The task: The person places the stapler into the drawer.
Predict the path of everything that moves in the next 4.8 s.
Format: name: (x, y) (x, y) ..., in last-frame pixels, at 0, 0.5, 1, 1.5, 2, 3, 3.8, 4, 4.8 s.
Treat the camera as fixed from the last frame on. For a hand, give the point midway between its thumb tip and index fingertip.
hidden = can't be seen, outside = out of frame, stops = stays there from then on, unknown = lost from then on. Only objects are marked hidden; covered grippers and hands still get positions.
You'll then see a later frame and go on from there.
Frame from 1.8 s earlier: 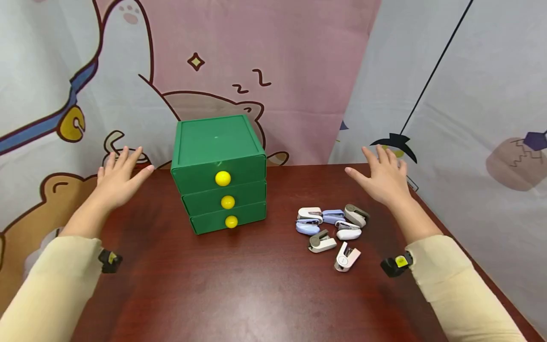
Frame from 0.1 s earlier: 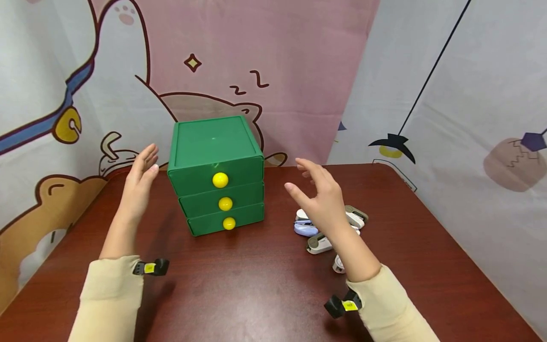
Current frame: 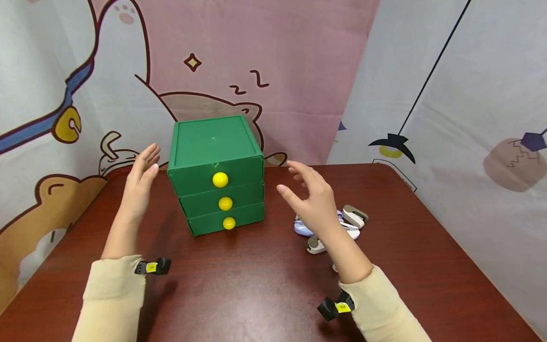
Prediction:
green drawer with yellow knob: (218, 176) (218, 176) (218, 176) (218, 176) (218, 178) (222, 199) (225, 205) stops
left hand: (162, 154) (171, 154) stops
right hand: (289, 176) (261, 182) (241, 180) (225, 182) (225, 183) (229, 217) (240, 225) (251, 220) (310, 201)

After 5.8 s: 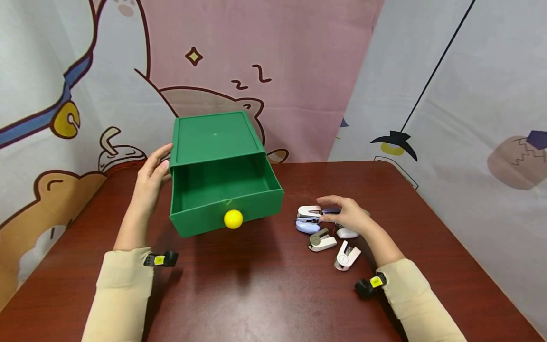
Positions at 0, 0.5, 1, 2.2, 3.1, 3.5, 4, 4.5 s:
white mini stapler: (309, 211) (310, 212) (310, 210) (311, 183) (289, 166) (271, 165) (256, 164) (245, 171)
right hand: (325, 210) (324, 213) (323, 213) (325, 184) (306, 169) (288, 167) (272, 164) (259, 168)

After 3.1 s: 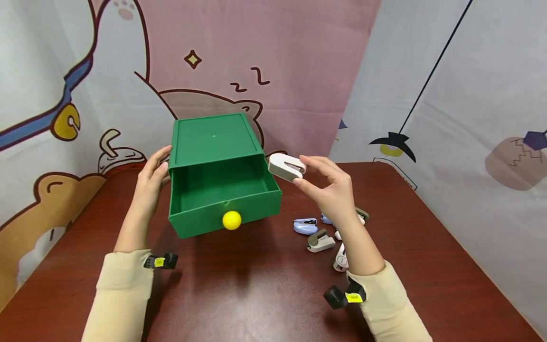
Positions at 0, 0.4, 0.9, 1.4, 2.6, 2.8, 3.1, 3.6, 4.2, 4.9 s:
white mini stapler: (286, 167) (269, 166) (254, 165) (243, 172) (254, 189) stops
right hand: (303, 170) (286, 168) (270, 165) (257, 170) (275, 167) (291, 169) (302, 178) (305, 199) (307, 214) (306, 223)

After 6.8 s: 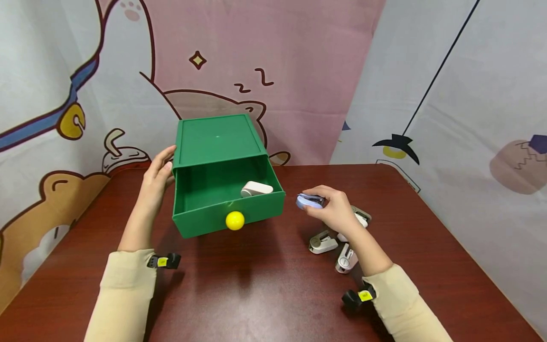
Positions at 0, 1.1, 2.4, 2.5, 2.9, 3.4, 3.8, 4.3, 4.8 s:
light blue mini stapler: (310, 201) (304, 174) (238, 173) (236, 175) (233, 184) (224, 201) stops
right hand: (310, 201) (304, 171) (236, 174) (234, 177) (233, 186) (236, 184) (243, 174) (270, 175) (296, 185)

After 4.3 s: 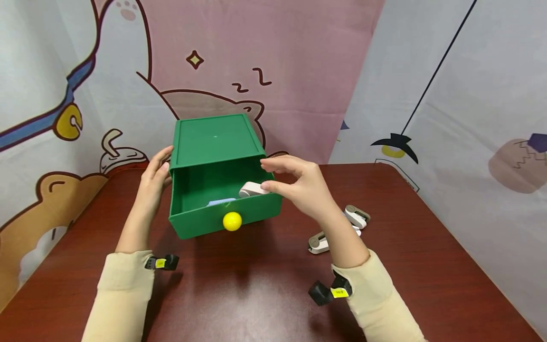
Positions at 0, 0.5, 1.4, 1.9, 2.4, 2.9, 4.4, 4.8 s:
gray and white mini stapler: (319, 243) (319, 243) (319, 243) (319, 243) (319, 243) (321, 244) (321, 228) (320, 218)
right hand: (267, 175) (293, 185) (314, 216) (321, 229) (323, 239) (322, 245) (321, 226) (321, 215)

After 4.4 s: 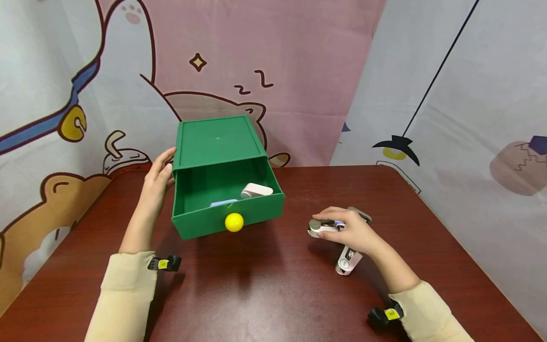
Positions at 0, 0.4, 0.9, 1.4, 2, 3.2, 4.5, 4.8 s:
gray and white mini stapler: (322, 228) (322, 218) (322, 205) (318, 194) (301, 182) (234, 169) (221, 192) (221, 192)
right hand: (322, 227) (322, 216) (322, 203) (320, 192) (301, 178) (231, 166) (218, 185) (224, 178)

